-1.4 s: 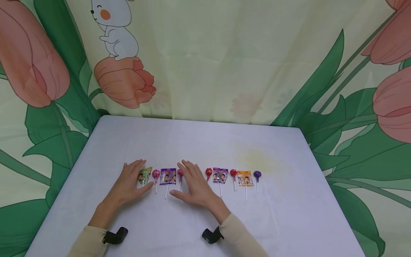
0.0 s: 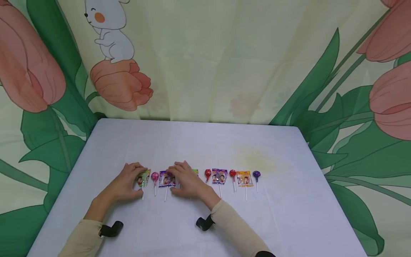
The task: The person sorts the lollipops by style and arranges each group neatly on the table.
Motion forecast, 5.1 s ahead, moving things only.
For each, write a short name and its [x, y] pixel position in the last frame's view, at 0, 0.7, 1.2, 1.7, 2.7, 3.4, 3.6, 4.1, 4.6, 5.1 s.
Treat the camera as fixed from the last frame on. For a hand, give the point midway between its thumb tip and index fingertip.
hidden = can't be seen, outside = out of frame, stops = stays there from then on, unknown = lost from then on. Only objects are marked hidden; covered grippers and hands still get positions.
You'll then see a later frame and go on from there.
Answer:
lollipop in green square wrapper: [143, 178] [143, 178] [145, 178] [146, 173] [151, 154] [152, 151] stops
left hand: [145, 181] [147, 181] [147, 180] [148, 174] [154, 155] stops

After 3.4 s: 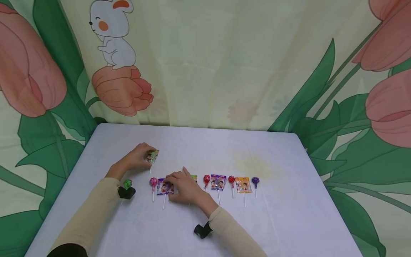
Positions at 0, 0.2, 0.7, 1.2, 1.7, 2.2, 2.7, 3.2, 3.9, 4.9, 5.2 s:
lollipop in purple square wrapper: [165, 186] [165, 186] [165, 186] [165, 186] [167, 183] [166, 183] [167, 182] [169, 169] [167, 160] stops
right hand: [168, 189] [168, 189] [167, 190] [165, 188] [166, 185] [166, 186] [167, 183] [169, 172] [168, 162] [167, 159] [167, 158]

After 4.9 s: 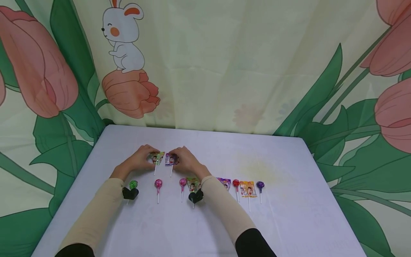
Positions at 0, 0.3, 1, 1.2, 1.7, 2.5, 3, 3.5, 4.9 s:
right hand: [173, 161] [172, 161] [173, 161] [173, 161] [174, 161] [180, 167] [184, 172] [189, 179] [195, 189]

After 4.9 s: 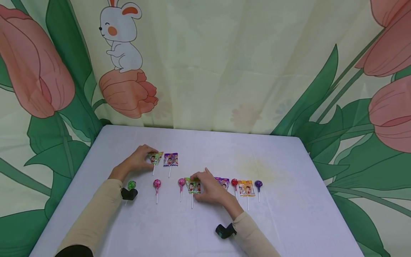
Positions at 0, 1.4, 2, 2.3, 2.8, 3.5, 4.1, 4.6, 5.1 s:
lollipop in green square wrapper: [193, 186] [193, 182] [193, 173] [193, 169] [191, 165] [189, 161] stops
right hand: [194, 189] [193, 186] [194, 176] [193, 172] [191, 167] [188, 163] stops

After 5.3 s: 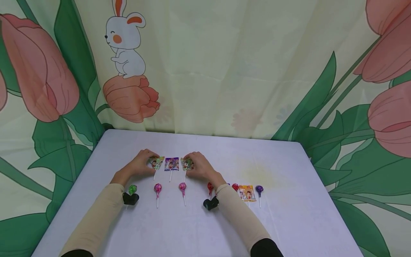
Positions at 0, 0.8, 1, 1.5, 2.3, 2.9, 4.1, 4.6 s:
right hand: [187, 166] [188, 165] [188, 164] [187, 165] [191, 168] [194, 174] [205, 183] [211, 185]

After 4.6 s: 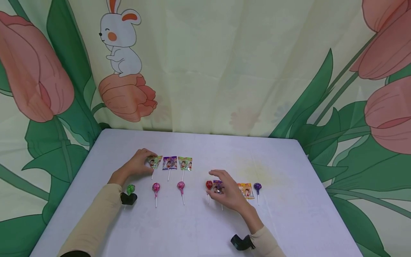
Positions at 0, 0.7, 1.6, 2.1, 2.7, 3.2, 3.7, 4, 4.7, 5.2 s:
lollipop in purple square wrapper: [219, 187] [219, 187] [219, 189] [219, 188] [220, 185] [221, 178] [217, 172] [215, 170] [207, 165] [203, 163]
right hand: [210, 184] [217, 189] [222, 191] [222, 190] [222, 188] [223, 181] [220, 174] [217, 171] [209, 167] [205, 166]

